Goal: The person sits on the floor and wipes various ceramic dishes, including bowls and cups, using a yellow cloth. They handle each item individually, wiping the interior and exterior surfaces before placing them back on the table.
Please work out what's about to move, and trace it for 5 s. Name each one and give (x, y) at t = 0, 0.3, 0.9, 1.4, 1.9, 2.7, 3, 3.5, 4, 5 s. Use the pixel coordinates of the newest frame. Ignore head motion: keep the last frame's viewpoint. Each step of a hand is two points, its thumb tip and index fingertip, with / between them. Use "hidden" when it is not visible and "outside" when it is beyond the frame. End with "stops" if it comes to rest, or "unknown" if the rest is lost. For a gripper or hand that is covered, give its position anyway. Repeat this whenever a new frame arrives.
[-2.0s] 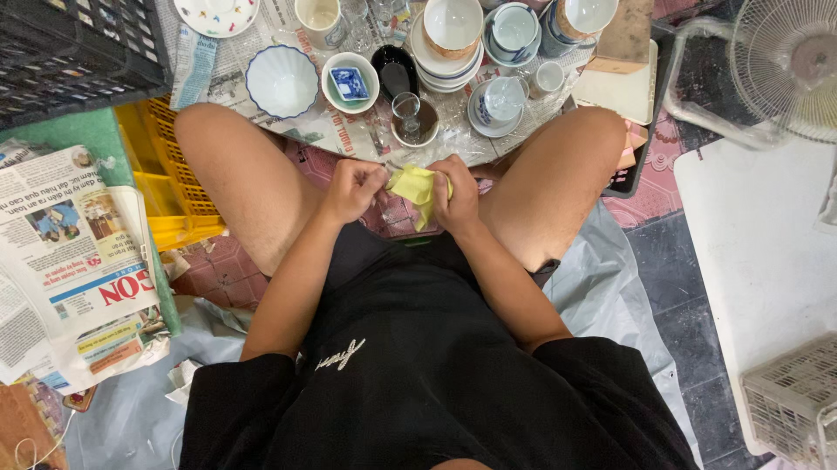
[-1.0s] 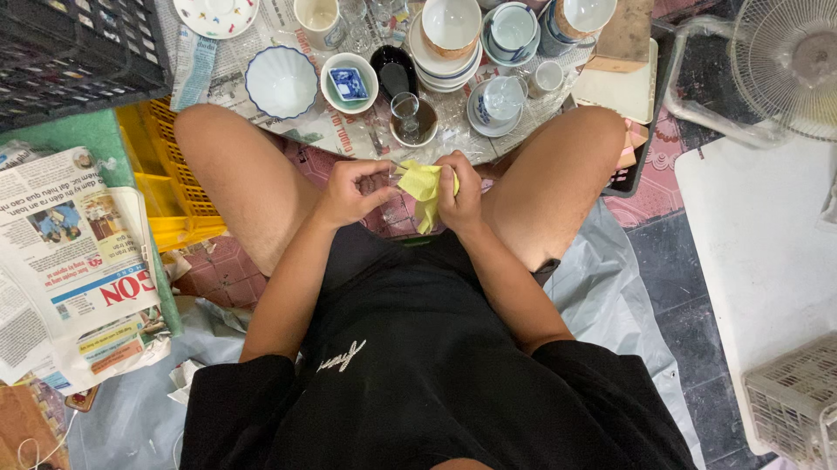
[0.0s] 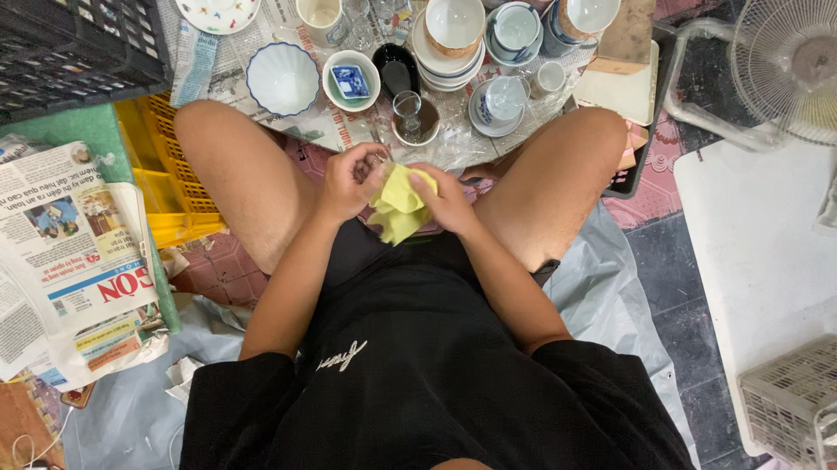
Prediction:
yellow cloth: (402, 204) (400, 226) (399, 204) (400, 207) (407, 205) (405, 160) (416, 181) (431, 175) stops
small clear glass: (373, 170) (387, 186) (386, 179) (388, 176) (383, 170) (370, 156) (394, 166) (409, 170) stops
left hand: (385, 168)/(385, 150) (395, 192)/(402, 174) (401, 187)/(386, 175) (401, 186)/(382, 178) (394, 184)/(391, 153) (358, 154)/(362, 133) (386, 176)/(386, 148) (399, 191)/(398, 152) stops
right hand: (413, 177)/(405, 172) (402, 201)/(392, 196) (399, 202)/(399, 187) (398, 199)/(395, 171) (420, 176)/(412, 167) (431, 173)/(446, 131) (430, 170)/(429, 155) (448, 156)/(438, 158) (451, 157)/(443, 156) (442, 160)/(438, 156)

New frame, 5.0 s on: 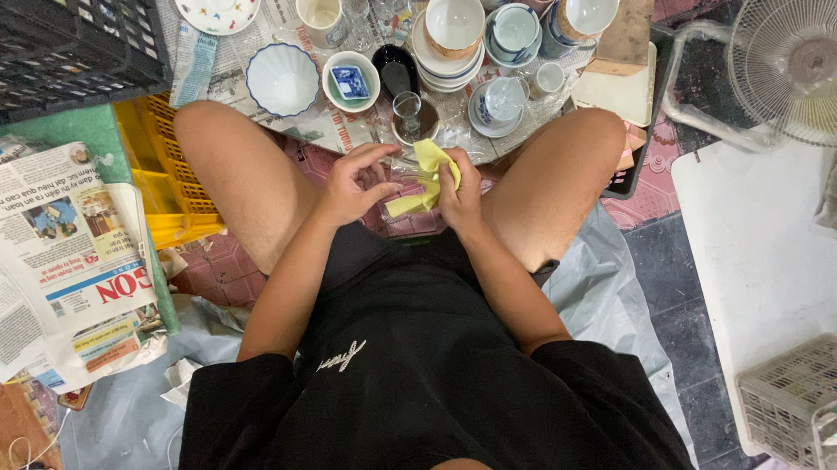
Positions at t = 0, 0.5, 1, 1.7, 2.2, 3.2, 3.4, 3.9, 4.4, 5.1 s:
yellow cloth: (430, 176) (397, 219) (395, 227) (409, 198) (411, 191) (425, 188) (425, 188) (427, 193) (419, 179) (372, 134)
small clear glass: (408, 170) (390, 180) (388, 191) (392, 187) (387, 173) (395, 178) (402, 177) (398, 174) (252, 2) outside
left hand: (398, 188)/(397, 148) (398, 195)/(404, 161) (400, 209)/(403, 173) (409, 199)/(386, 186) (393, 176)/(396, 167) (402, 200)/(407, 162) (400, 198)/(406, 162) (383, 185)/(385, 152) (265, 10)/outside outside
right hand: (443, 162)/(438, 158) (411, 188)/(396, 178) (401, 211)/(394, 201) (401, 202)/(403, 184) (413, 196)/(421, 179) (450, 174)/(443, 177) (452, 169)/(444, 174) (476, 169)/(450, 169) (468, 149)/(439, 146) (414, 113)/(389, 114)

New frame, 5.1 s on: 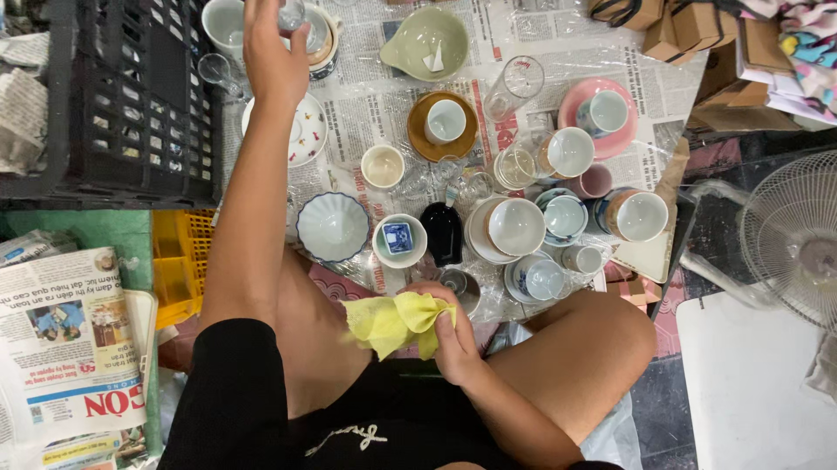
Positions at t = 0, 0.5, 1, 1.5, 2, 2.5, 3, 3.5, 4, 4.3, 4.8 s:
yellow cloth: (396, 322) (390, 314) (397, 315) (401, 331) (419, 364) (411, 361) (440, 337) (410, 357) (373, 350) (377, 336) (370, 339)
blue-rimmed scalloped bowl: (332, 227) (332, 227) (332, 227) (327, 219) (380, 325) (410, 366) (371, 336) (390, 345) (379, 334) (377, 326) (377, 338)
left hand: (307, 31)/outside (308, 29)/(294, 22) unknown
right hand: (444, 312)/(415, 296) (434, 305)/(409, 291) (445, 300)/(420, 283) (449, 322)/(424, 303) (454, 337)/(436, 305) (442, 315)/(427, 304) (484, 326)/(457, 301) (422, 356)/(428, 343) (374, 395)/(362, 373) (370, 375)/(368, 345) (353, 409)/(359, 357)

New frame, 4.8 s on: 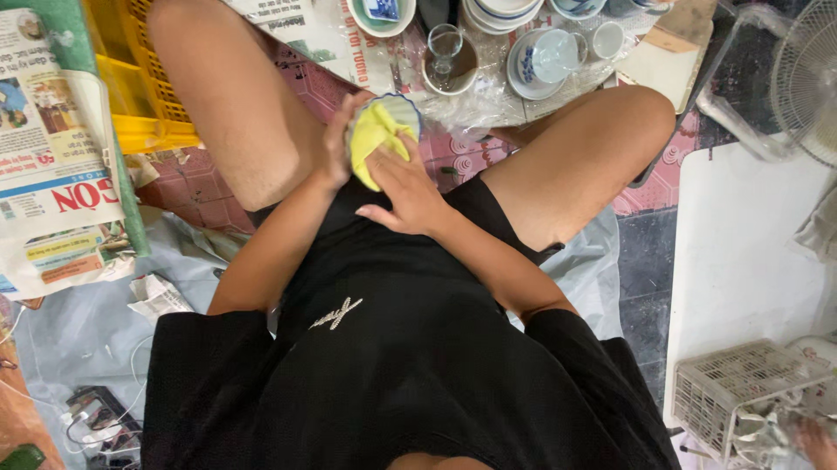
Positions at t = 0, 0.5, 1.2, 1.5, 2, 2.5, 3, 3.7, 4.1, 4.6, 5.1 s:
yellow cloth: (377, 140) (415, 119) (398, 129) (421, 110) (408, 130) (369, 146) (399, 123) (407, 122) (396, 125) (399, 110) (412, 120)
blue-rimmed scalloped bowl: (385, 137) (398, 127) (395, 134) (356, 112) (397, 142) (379, 132) (392, 133) (391, 134) (386, 130) (390, 118) (398, 131)
left hand: (344, 98)/(379, 101) (345, 98)/(375, 104) (343, 97)/(384, 87) (301, 93)/(346, 70) (353, 103)/(391, 94) (334, 103)/(373, 92) (358, 97)/(388, 94) (360, 102)/(393, 99) (348, 92)/(382, 89) (351, 85)/(382, 79) (364, 98)/(396, 97)
right hand: (357, 214)/(364, 160) (385, 183)/(389, 124) (383, 192)/(374, 154) (439, 169)/(423, 146) (461, 149)/(445, 127) (374, 218)/(366, 166) (367, 197)/(381, 132) (371, 203)/(384, 159) (382, 204)/(381, 157) (379, 187)/(381, 122) (401, 175)/(389, 156)

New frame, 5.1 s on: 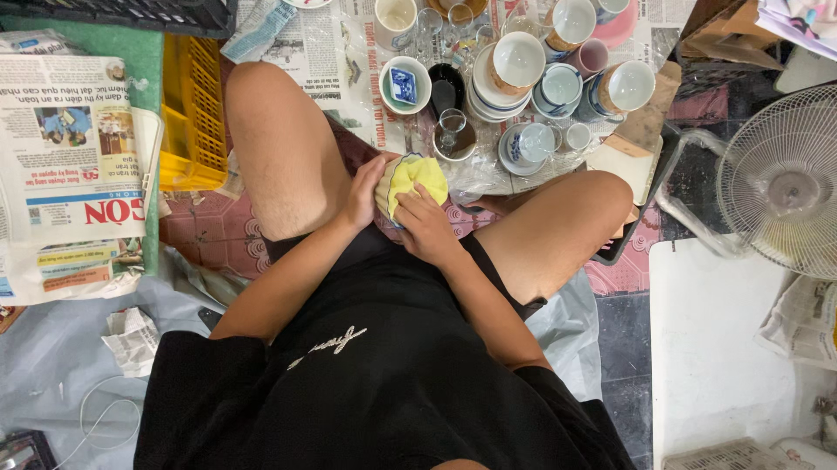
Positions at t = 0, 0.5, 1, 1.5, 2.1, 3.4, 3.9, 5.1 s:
yellow cloth: (416, 183) (406, 184) (372, 207) (266, 274) (277, 274) (279, 273) (282, 273) (363, 193)
blue-rimmed scalloped bowl: (405, 188) (399, 189) (357, 221) (264, 292) (276, 295) (276, 290) (278, 291) (358, 203)
left hand: (378, 160)/(404, 163) (365, 165)/(393, 157) (304, 233)/(312, 217) (258, 304)/(257, 304) (249, 319)/(208, 330) (219, 304)/(208, 303) (191, 315)/(210, 309) (331, 205)/(345, 176)
right hand: (401, 228)/(394, 210) (399, 219)/(390, 208) (383, 247)/(371, 242) (301, 302)/(280, 306) (307, 301)/(284, 306) (307, 301)/(284, 302) (310, 300)/(287, 302) (344, 255)/(350, 202)

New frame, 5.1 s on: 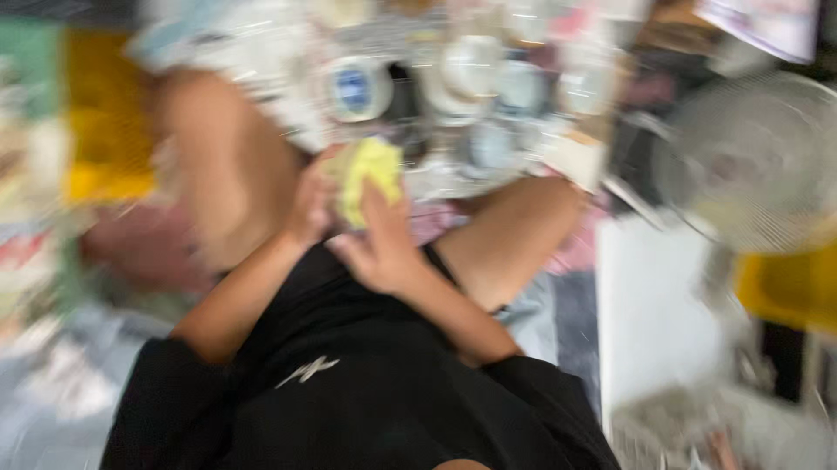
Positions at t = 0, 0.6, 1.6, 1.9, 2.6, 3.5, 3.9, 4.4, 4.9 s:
yellow cloth: (370, 179) (432, 153) (430, 156) (421, 159) (457, 139) (466, 126) (450, 131) (449, 135) (455, 121)
blue-rimmed scalloped bowl: (358, 183) (409, 155) (418, 157) (404, 147) (423, 145) (425, 130) (433, 144) (431, 145) (413, 119)
left hand: (328, 183)/(348, 141) (377, 103)/(415, 109) (385, 124)/(437, 130) (363, 92)/(421, 105) (386, 95)/(437, 99) (388, 83)/(441, 87) (407, 110)/(450, 105) (404, 109)/(445, 107) (370, 67)/(430, 78)
right hand: (331, 247)/(352, 186) (398, 225)/(416, 159) (372, 245)/(393, 173) (381, 235)/(390, 169) (379, 209)/(415, 137) (397, 197)/(429, 125) (389, 204)/(418, 144) (379, 226)/(404, 161) (409, 207)/(434, 128)

